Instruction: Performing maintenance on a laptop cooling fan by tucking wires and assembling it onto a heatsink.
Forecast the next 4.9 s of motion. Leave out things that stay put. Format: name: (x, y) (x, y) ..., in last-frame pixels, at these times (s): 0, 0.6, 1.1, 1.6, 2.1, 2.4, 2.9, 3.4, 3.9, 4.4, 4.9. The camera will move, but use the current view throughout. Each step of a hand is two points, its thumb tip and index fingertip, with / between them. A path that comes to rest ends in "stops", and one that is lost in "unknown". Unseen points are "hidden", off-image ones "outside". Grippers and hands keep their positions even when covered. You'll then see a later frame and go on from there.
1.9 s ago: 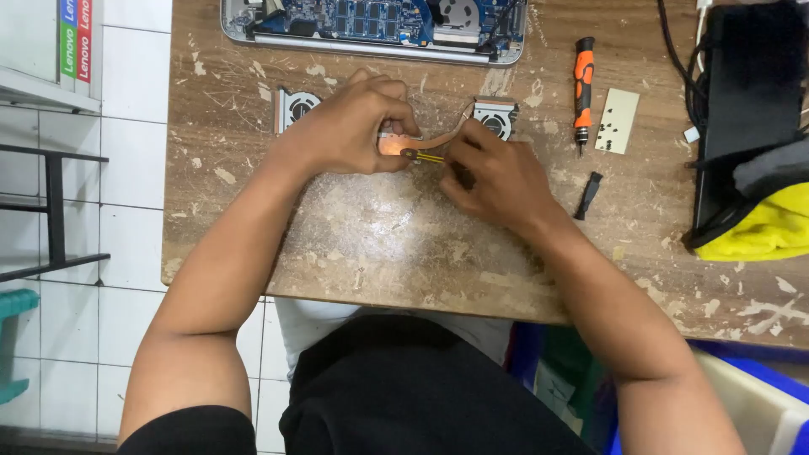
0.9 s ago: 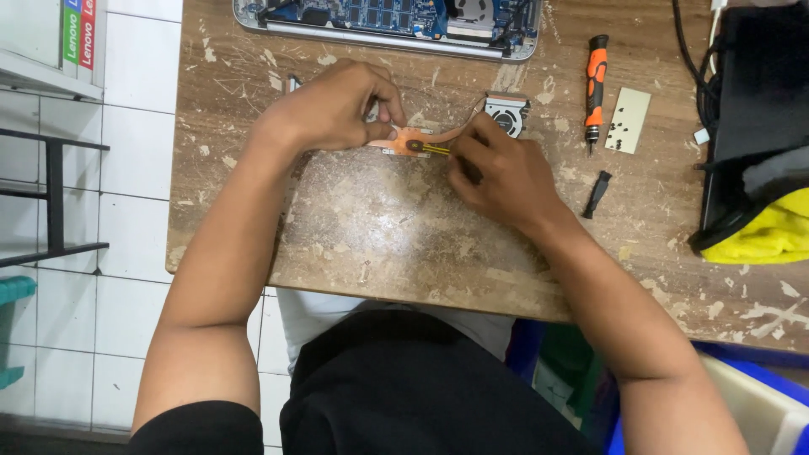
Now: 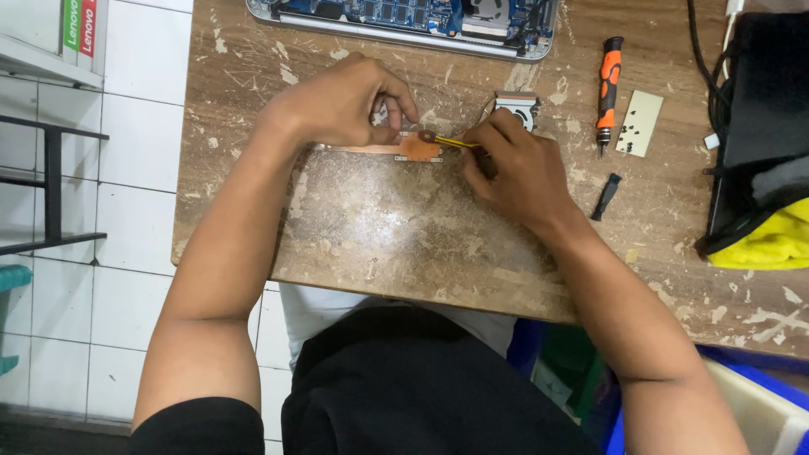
small yellow-handled brush: (458, 144) (434, 141) (433, 140) (431, 148) (428, 148) (427, 149) (433, 152) (432, 162) (430, 171) (441, 157) (440, 156)
left hand: (391, 142)/(413, 128) (395, 148)/(417, 119) (394, 152)/(419, 118) (381, 161)/(421, 115) (382, 161)/(422, 115) (378, 161)/(422, 117) (371, 158)/(425, 116) (371, 157)/(424, 116) (372, 157)/(426, 114) (383, 165)/(425, 115) (389, 162)/(424, 117)
right hand: (465, 148)/(466, 142) (439, 149)/(442, 144) (440, 147)/(443, 145) (442, 156)/(441, 151) (435, 158)/(438, 154) (435, 158)/(437, 154) (440, 159)/(440, 154) (441, 167)/(442, 164) (438, 171)/(440, 173) (449, 162)/(450, 156) (445, 163)/(448, 156)

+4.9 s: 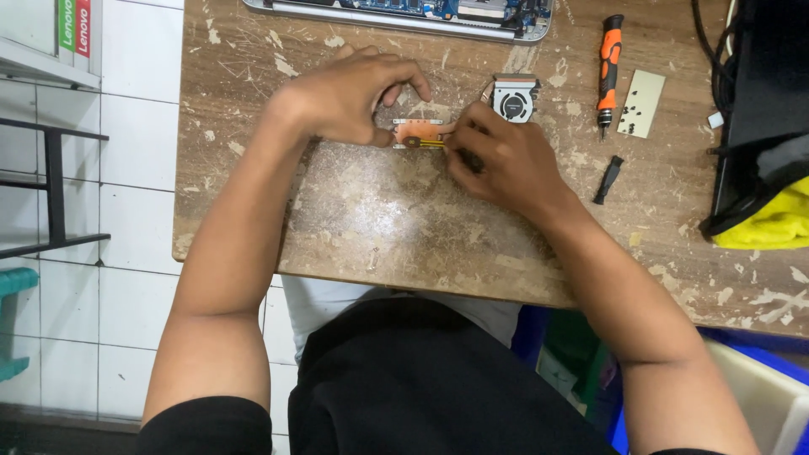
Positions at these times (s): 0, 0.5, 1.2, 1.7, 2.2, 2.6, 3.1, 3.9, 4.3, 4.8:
small yellow-handled brush: (440, 143) (440, 142) (432, 147) (447, 142) (458, 138) (473, 135) (465, 143) (465, 137) (463, 138) (467, 131)
left hand: (388, 150)/(423, 103) (389, 153)/(423, 103) (388, 152)/(422, 103) (390, 153)/(421, 104) (389, 154)/(423, 104) (388, 153)/(423, 104) (394, 144)/(419, 110) (409, 158)/(415, 120) stops
right hand: (445, 150)/(448, 142) (444, 149)/(448, 142) (439, 152)/(443, 148) (456, 147)/(457, 140) (467, 140)/(471, 141) (484, 136)/(488, 138) (474, 145)/(481, 147) (474, 140)/(480, 139) (472, 141)/(477, 139) (472, 136)/(482, 134)

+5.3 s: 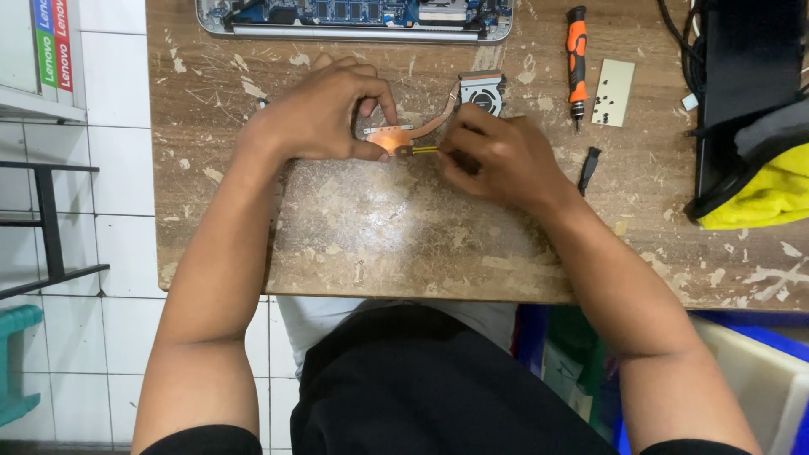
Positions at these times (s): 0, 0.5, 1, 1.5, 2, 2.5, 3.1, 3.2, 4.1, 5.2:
small yellow-handled brush: (432, 149) (435, 144) (447, 126) (436, 133) (427, 138) (432, 134) (438, 127) (433, 131) (397, 133) (418, 153)
left hand: (387, 167)/(386, 130) (387, 168)/(388, 128) (385, 165)/(387, 130) (383, 171)/(383, 133) (384, 169)/(380, 136) (383, 169)/(378, 135) (355, 161)/(358, 126) (355, 163)/(355, 125) (356, 160)/(358, 125) (354, 159)/(362, 123)
right hand: (439, 152)/(446, 152) (442, 147)/(446, 147) (456, 133)/(462, 130) (441, 138)/(448, 136) (433, 144)/(435, 140) (438, 141)/(441, 136) (450, 132)/(449, 128) (442, 136)/(443, 133) (407, 141)/(405, 136) (433, 155)/(431, 157)

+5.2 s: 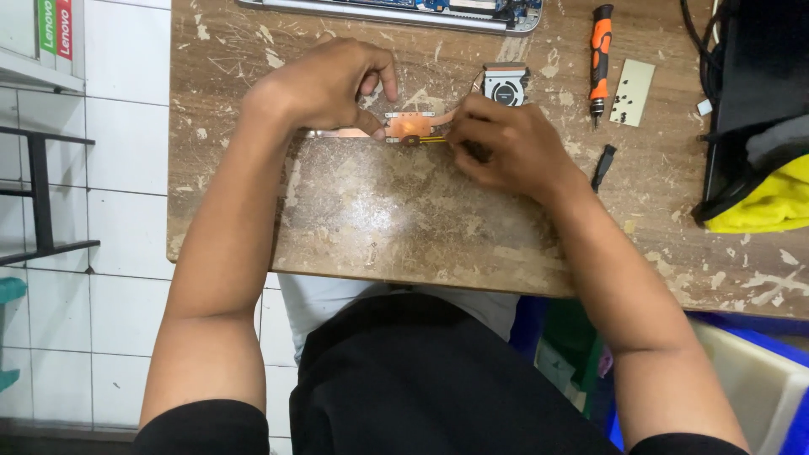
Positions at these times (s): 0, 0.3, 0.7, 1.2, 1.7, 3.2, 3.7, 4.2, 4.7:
small yellow-handled brush: (440, 139) (456, 133) (456, 138) (453, 118) (446, 127) (491, 102) (481, 109) (463, 131) (472, 121)
left hand: (375, 141)/(386, 106) (377, 143)/(386, 107) (376, 142)/(387, 106) (378, 143)/(386, 105) (377, 141)/(387, 106) (398, 152)/(394, 122) stops
right hand: (455, 142)/(453, 144) (474, 135)/(469, 138) (472, 140)/(472, 147) (462, 128)/(467, 126) (459, 137)/(459, 133) (491, 110)/(504, 112) (484, 121)/(498, 121) (470, 140)/(474, 141) (477, 131)/(485, 129)

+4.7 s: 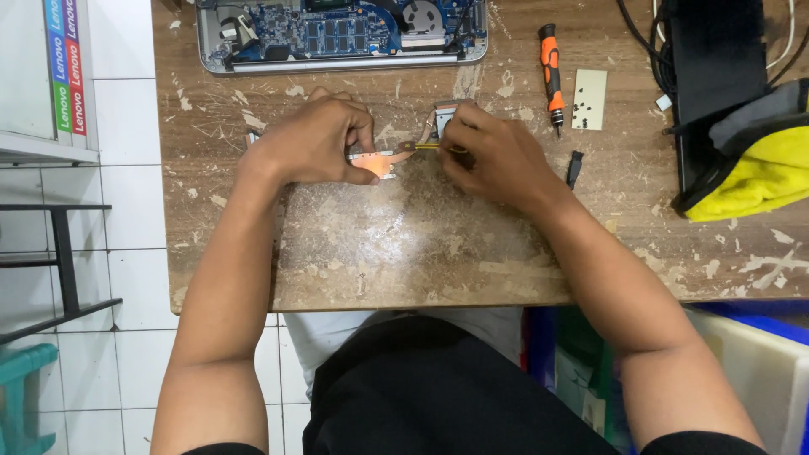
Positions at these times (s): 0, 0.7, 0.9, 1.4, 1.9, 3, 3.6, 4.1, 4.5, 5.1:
copper heatsink assembly with two fans: (374, 164) (359, 170) (346, 167) stops
small yellow-handled brush: (436, 148) (461, 127) (463, 125) (477, 120) (454, 121) (452, 119) (467, 125) (472, 123) (472, 144) (460, 149)
left hand: (372, 189)/(363, 160) (357, 200)/(348, 168) (346, 194)/(341, 167) (414, 162)/(407, 94) (418, 164)/(417, 111) (418, 167)/(419, 115) (419, 166)/(420, 111) (419, 165)/(418, 111) (419, 165)/(418, 111) (413, 155)/(416, 102)
right hand: (443, 156)/(450, 154) (466, 128)/(472, 132) (471, 126)/(476, 130) (460, 117)/(486, 119) (429, 122)/(466, 129) (434, 121)/(464, 125) (450, 125)/(488, 127) (450, 126)/(485, 124) (455, 153)/(490, 150) (447, 152)/(476, 150)

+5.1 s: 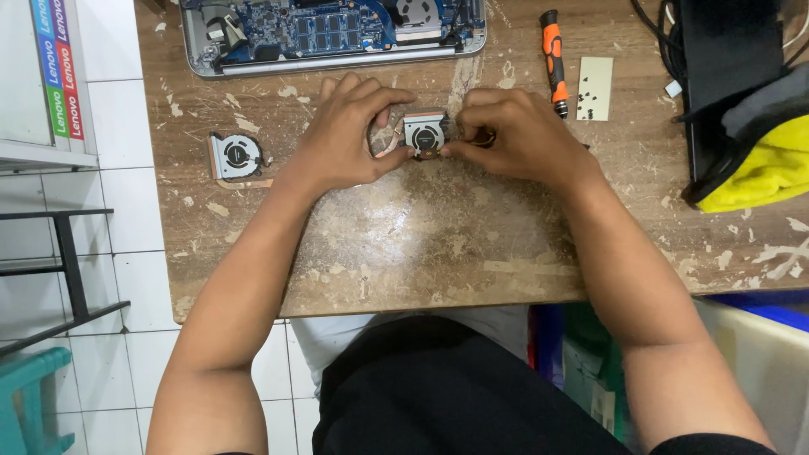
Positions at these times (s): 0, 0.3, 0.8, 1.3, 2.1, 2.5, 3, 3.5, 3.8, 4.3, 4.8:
copper heatsink assembly with two fans: (343, 173) (343, 175) (346, 173) (343, 169) (339, 165) (340, 166) (338, 166) (338, 162) (342, 163) (341, 162) (341, 153)
small yellow-handled brush: (460, 147) (474, 101) (482, 117) (463, 112) (450, 112) stops
left hand: (411, 154)/(413, 99) (417, 166)/(412, 106) (416, 162)/(418, 118) (420, 144)/(423, 136) (413, 148)/(408, 146) (411, 150)/(405, 146) (419, 150)/(424, 110) (426, 151)/(430, 116) (425, 153)/(430, 117) (411, 158)/(411, 132) (413, 144)/(410, 143)
right hand: (447, 150)/(476, 147) (463, 101)/(483, 105) (452, 111)/(451, 104) (463, 120)/(458, 118) (471, 125)/(471, 130) (472, 123)/(473, 135) (467, 128)/(471, 138) (467, 120)/(460, 141) (456, 130)/(465, 144) (477, 128)/(469, 142) (482, 127)/(473, 135)

